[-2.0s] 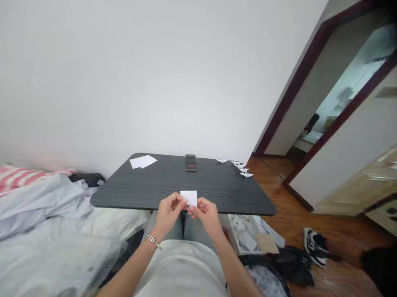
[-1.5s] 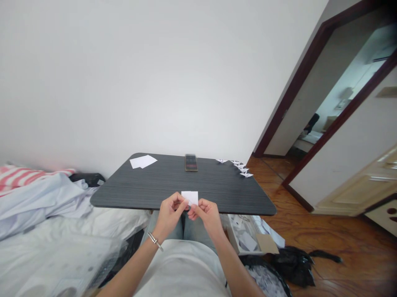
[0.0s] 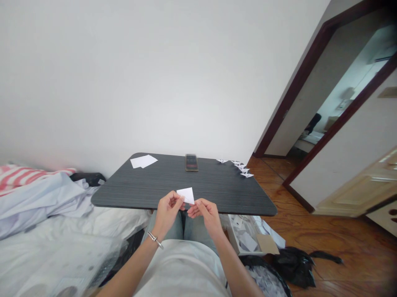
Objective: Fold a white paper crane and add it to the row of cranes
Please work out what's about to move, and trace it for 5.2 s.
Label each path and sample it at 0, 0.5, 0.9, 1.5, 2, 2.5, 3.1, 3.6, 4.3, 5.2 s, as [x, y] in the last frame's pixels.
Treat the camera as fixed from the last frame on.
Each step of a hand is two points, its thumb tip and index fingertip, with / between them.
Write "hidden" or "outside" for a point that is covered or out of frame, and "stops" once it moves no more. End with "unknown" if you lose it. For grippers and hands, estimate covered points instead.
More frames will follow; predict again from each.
folded white origami paper: [186, 196] [190, 196] [190, 198] [191, 199] [192, 199] [193, 198] [194, 199] [193, 199] [191, 200] [189, 201]
left hand: [185, 198]/[182, 202] [188, 200]/[187, 203] [189, 202]/[186, 205] [190, 202]/[186, 205] [190, 202]/[181, 203] [192, 204]/[183, 199] [191, 204]/[183, 199] [189, 204]/[183, 198] [192, 204]/[183, 198] [191, 208]/[182, 197]
right hand: [197, 201]/[191, 207] [194, 202]/[194, 210] [193, 203]/[193, 209] [193, 203]/[194, 211] stops

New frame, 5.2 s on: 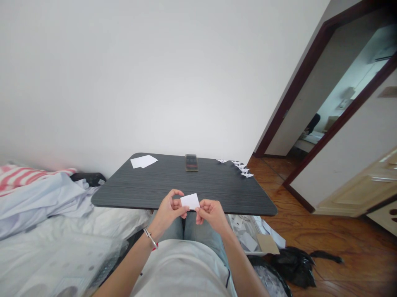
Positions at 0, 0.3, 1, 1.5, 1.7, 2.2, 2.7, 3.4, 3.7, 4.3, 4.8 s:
folded white origami paper: [190, 201] [189, 201] [192, 201] [192, 202] [190, 202] [191, 203] [190, 205] [189, 208] stops
left hand: [191, 208]/[183, 197] [189, 206]/[181, 195] [191, 208]/[182, 199] [190, 210]/[187, 199] [193, 211]/[188, 198] [191, 210]/[188, 197] [189, 205]/[189, 197] [192, 205]/[193, 204] [190, 205]/[191, 206] stops
right hand: [195, 208]/[197, 213] [198, 208]/[199, 211] [195, 206]/[197, 213] [195, 207]/[198, 213] [194, 207]/[197, 214] [194, 207]/[197, 214] [192, 209]/[195, 215] [194, 206]/[196, 206] [195, 206]/[196, 205] [196, 204]/[193, 205] [195, 205]/[193, 207]

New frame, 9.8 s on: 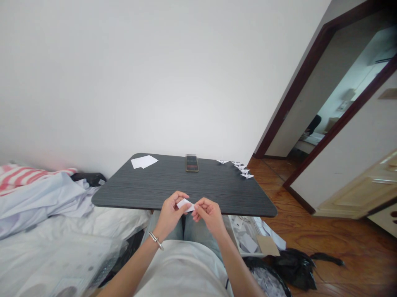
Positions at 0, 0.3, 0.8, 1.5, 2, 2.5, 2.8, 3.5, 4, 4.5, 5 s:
left hand: [191, 203]/[188, 199] [188, 201]/[189, 201] [189, 200]/[189, 201] [192, 204]/[189, 196] [192, 203]/[191, 201] [191, 200]/[191, 205] [190, 201]/[189, 208] [190, 202]/[190, 209] [191, 204]/[190, 211] [191, 203]/[190, 210] [188, 200]/[187, 208]

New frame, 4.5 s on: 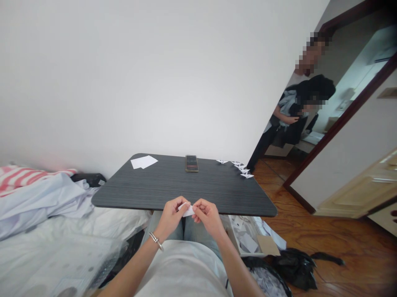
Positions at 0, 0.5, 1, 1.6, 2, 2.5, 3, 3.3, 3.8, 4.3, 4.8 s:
folded white origami paper: [188, 210] [187, 207] [187, 206] [191, 206] [190, 204] [190, 205] [190, 204] [190, 202] stops
left hand: [190, 203]/[190, 211] [187, 201]/[187, 208] [186, 199]/[186, 207] [191, 205]/[192, 205] [190, 205]/[191, 199] [191, 205]/[193, 199] [190, 205]/[193, 196] [190, 207]/[189, 191] [189, 202]/[185, 203] stops
right hand: [192, 207]/[193, 211] [195, 207]/[195, 210] [194, 205]/[192, 208] [198, 201]/[199, 206] [199, 202]/[196, 201] [199, 203]/[196, 201] [198, 202]/[196, 203] [198, 202]/[198, 205] [196, 202]/[196, 206] [193, 208]/[195, 199] [197, 203]/[195, 201]

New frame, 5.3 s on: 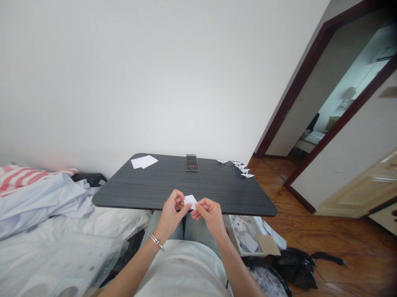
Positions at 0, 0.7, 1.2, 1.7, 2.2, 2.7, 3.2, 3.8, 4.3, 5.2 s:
left hand: [191, 204]/[184, 202] [192, 203]/[185, 201] [190, 203]/[184, 200] [193, 205]/[187, 192] [193, 208]/[188, 195] [191, 208]/[187, 189] [190, 204]/[186, 210] [190, 203]/[191, 196] [187, 202]/[186, 201] [190, 201]/[185, 203]
right hand: [195, 204]/[195, 209] [198, 202]/[197, 208] [196, 203]/[197, 209] [196, 203]/[197, 209] [195, 203]/[196, 210] [196, 205]/[197, 211] [194, 207]/[195, 213] [199, 202]/[200, 209] [194, 204]/[194, 206] [193, 207]/[196, 194]

